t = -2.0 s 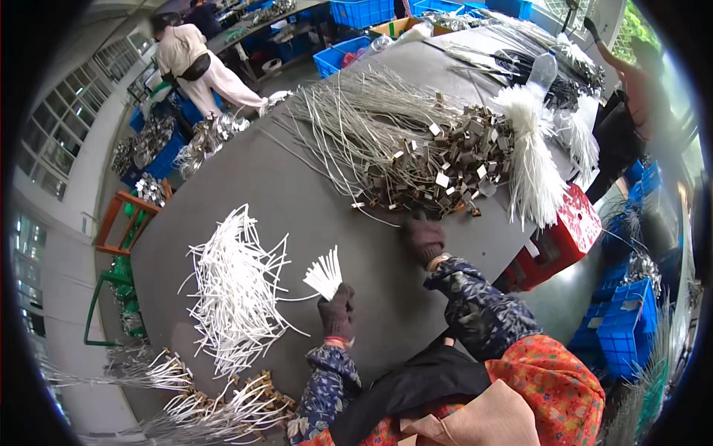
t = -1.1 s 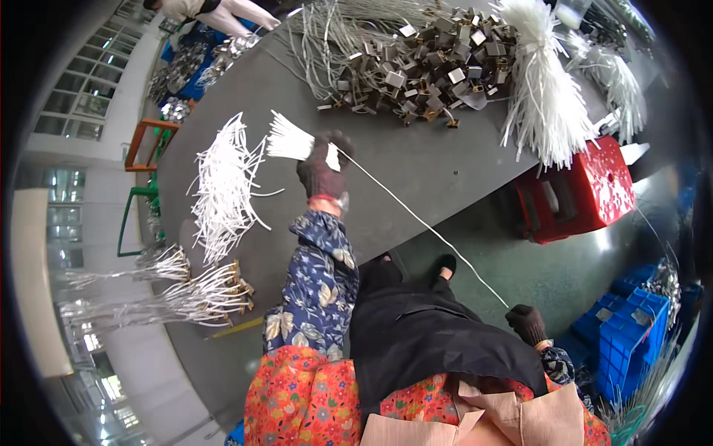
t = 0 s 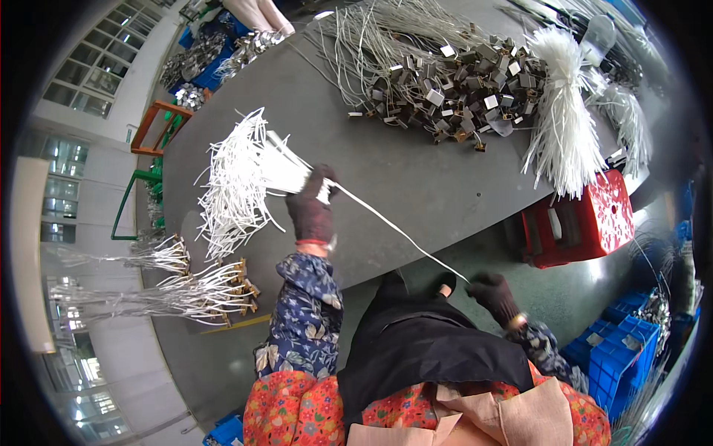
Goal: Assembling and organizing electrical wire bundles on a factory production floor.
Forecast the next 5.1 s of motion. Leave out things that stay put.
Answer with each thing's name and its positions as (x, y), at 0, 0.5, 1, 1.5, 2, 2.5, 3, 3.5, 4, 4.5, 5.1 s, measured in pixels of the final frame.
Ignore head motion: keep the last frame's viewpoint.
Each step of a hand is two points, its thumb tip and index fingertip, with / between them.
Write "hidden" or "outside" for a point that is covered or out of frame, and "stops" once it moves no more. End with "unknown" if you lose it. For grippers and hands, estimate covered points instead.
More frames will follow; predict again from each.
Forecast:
bunch of short white sleeves: (292, 173) (306, 181) (341, 151) (306, 141) (270, 132) (292, 165) (266, 193) (296, 152) (307, 178) (341, 162) (273, 131)
wire with square metal end: (373, 212) (315, 146) stops
wire with square metal end: hidden hidden (333, 103) (387, 195) (390, 208) (351, 189) (324, 146) (321, 176) (288, 152) stops
wire with square metal end: hidden hidden hidden hidden (327, 98) (327, 98) (327, 98) (327, 98) (327, 98) (347, 122) (395, 212)
left hand: (330, 175)/(337, 179) (325, 194)/(326, 202) (359, 150)/(370, 154) (332, 134)/(342, 138) (292, 124)/(302, 125) (317, 168)/(330, 168) (287, 192)/(293, 183) (320, 161)/(323, 161) (308, 189)/(302, 189) (361, 157)/(368, 157) (292, 120)/(299, 121)
right hand: (467, 286)/(466, 286) (362, 163)/(365, 142) (379, 186)/(381, 181) (484, 325)/(486, 326) (487, 318)/(488, 319) (455, 288)/(457, 290) (382, 228)/(383, 231) (407, 247)/(406, 248) (343, 176)/(348, 147) (388, 209)/(388, 212) (486, 311)/(488, 313)

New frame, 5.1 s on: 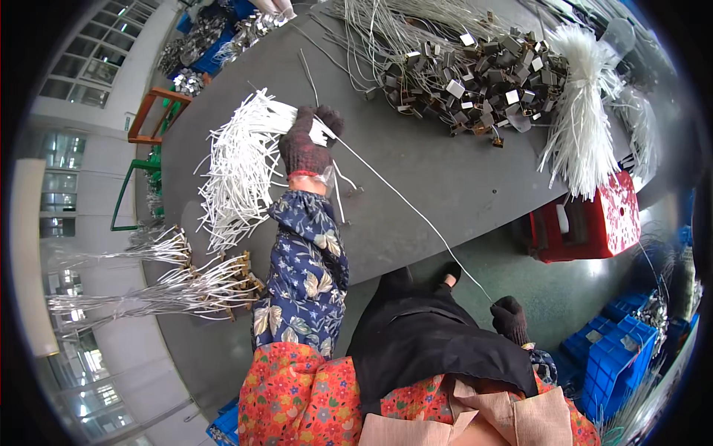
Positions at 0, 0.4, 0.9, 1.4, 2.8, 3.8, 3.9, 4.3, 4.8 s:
bunch of short white sleeves: (284, 118) (234, 116) (217, 118) (355, 174) (342, 167) (319, 191) (300, 189) (303, 174) (332, 146)
wire with square metal end: (412, 206) (396, 207) (389, 210) (401, 201) (314, 138) (327, 122) stops
wire with square metal end: hidden hidden hidden hidden hidden hidden hidden (357, 73) (394, 207)
left hand: (304, 107)/(312, 108) (252, 99)/(261, 96) (242, 99)/(242, 98) (390, 192)/(397, 194) (361, 189)/(362, 194) (346, 197)/(351, 198) (329, 193)/(336, 194) (329, 177)/(332, 182) (360, 144)/(369, 146)
right hand: (495, 308)/(496, 310) (495, 305)/(498, 305) (497, 301)/(500, 300) (480, 295)/(481, 297) (362, 220)/(359, 208) (357, 137)/(360, 133) (347, 120)/(353, 103) (389, 140)/(397, 137) (472, 309)/(472, 309)

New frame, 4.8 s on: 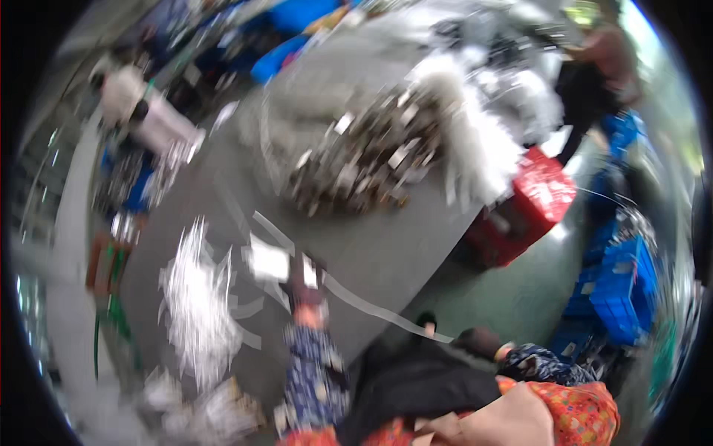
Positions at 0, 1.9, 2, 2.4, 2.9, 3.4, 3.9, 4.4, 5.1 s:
bunch of short white sleeves: (273, 263) (310, 284) (267, 285) (282, 273) (287, 257) (308, 258) (326, 254) (323, 243) (248, 232)
wire with square metal end: (345, 295) (349, 294) (319, 296) (258, 255) hidden hidden hidden hidden hidden
wire with square metal end: hidden hidden hidden hidden hidden (301, 196) (335, 189) (379, 279) (388, 293)
left hand: (295, 253)/(304, 252) (338, 289)/(335, 278) (306, 290)/(303, 282) (297, 289)/(298, 296) (283, 278)/(296, 281) (324, 254)/(330, 268) (356, 248)/(364, 254) (354, 249)/(358, 244) (270, 218)/(281, 217)
right hand: (455, 346)/(456, 345) (450, 335)/(454, 339) (449, 332)/(454, 337) (331, 301)/(331, 280) (321, 219)/(313, 215) (341, 237)/(343, 230) (346, 253)/(345, 247) (426, 340)/(428, 337) (492, 357)/(493, 360)

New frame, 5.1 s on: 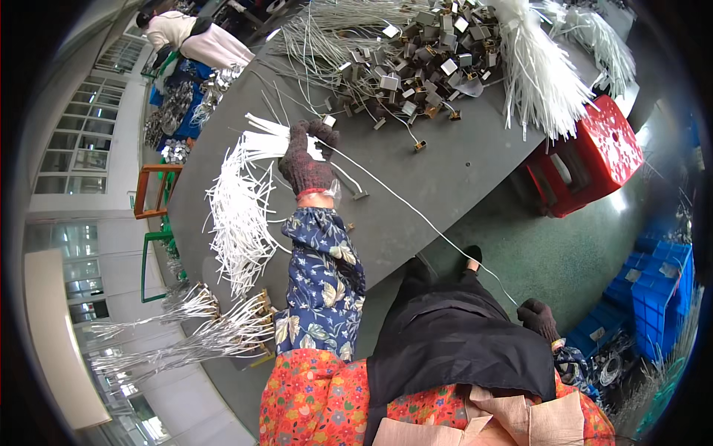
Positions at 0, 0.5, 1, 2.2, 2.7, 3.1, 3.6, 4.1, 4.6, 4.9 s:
bunch of short white sleeves: (274, 140) (281, 161) (322, 177) (358, 166) (259, 161) (393, 193) (340, 183) (327, 188) (331, 181) (290, 165)
wire with square metal end: (414, 210) (407, 219) (382, 205) (300, 168) (300, 168) (300, 168) hidden hidden hidden hidden
wire with square metal end: (384, 108) (384, 108) (384, 108) (420, 198) (411, 217) (426, 220) (322, 163) (305, 168) hidden hidden
wire with square metal end: hidden hidden hidden hidden hidden hidden hidden hidden (332, 151) (375, 202)
left hand: (297, 126)/(310, 125) (300, 148)/(309, 145) (349, 181)/(360, 177) (387, 165)/(398, 169) (277, 144)/(285, 141) (415, 209)/(415, 197) (365, 191)/(366, 200) (329, 208)/(318, 205) (352, 180)/(360, 177) (324, 160)/(329, 159)
right hand: (521, 310)/(522, 314) (526, 314)/(525, 317) (499, 287)/(499, 291) (513, 306)/(516, 310) (520, 297)/(522, 307) (508, 296)/(509, 305) (391, 221)/(389, 223) (381, 139)/(391, 128) (413, 225)/(416, 227) (500, 282)/(507, 289)

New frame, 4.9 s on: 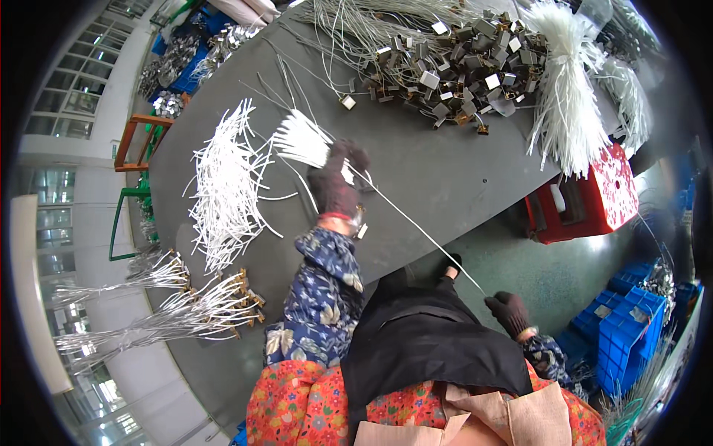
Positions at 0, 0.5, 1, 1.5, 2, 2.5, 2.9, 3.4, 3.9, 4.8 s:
bunch of short white sleeves: (306, 143) (241, 140) (336, 172) (341, 174) (277, 167) (294, 151) (253, 139) (274, 160) (246, 169) (229, 171)
wire with square metal end: (390, 202) (388, 221) (379, 197) (315, 134) (309, 146) hidden hidden hidden hidden hidden
wire with square metal end: hidden hidden hidden hidden hidden (373, 193) (387, 215) (380, 233) (378, 235) (373, 239)
left hand: (345, 145)/(350, 145) (257, 127)/(263, 123) (359, 183)/(365, 178) (363, 194)/(361, 198) (301, 172)/(313, 177) (326, 145)/(337, 148) (275, 127)/(293, 125) (300, 157)/(312, 156) (269, 158)/(281, 153) (257, 161)/(266, 156)
right hand: (490, 300)/(494, 307) (488, 308)/(492, 314) (474, 291)/(475, 297) (368, 209)/(372, 200) (369, 118)/(375, 99) (478, 312)/(486, 314) (484, 317)/(489, 319) (486, 321)/(491, 320) (487, 317)/(492, 314) (487, 314)/(490, 314)

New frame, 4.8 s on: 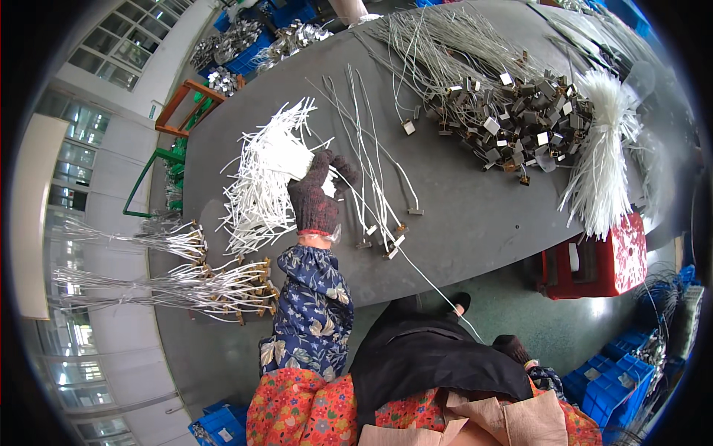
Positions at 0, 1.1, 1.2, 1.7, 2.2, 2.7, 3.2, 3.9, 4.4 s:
bunch of short white sleeves: (292, 159) (371, 189) (376, 191) (347, 175) (411, 177) (417, 147) (380, 114) (336, 146) (355, 149)
wire with square metal end: (407, 259) (344, 143) hidden hidden hidden hidden hidden hidden hidden
wire with square metal end: hidden hidden hidden hidden (439, 134) (472, 222) (479, 254) (446, 254) (436, 246)
left hand: (322, 157)/(331, 156) (379, 208)/(375, 208) (378, 205)/(371, 204) (369, 183)/(374, 194) (433, 181)/(443, 185) (447, 154)/(454, 160) (412, 118)/(420, 122) (364, 144)/(378, 145) (389, 163)/(403, 169)
right hand: (489, 352)/(492, 352) (410, 244)/(410, 234) (410, 225)/(410, 211) (429, 153)/(436, 134) (446, 259)/(455, 239) (509, 369)/(510, 368) (509, 369)/(511, 368) (502, 362)/(501, 362) (500, 358)/(500, 356)

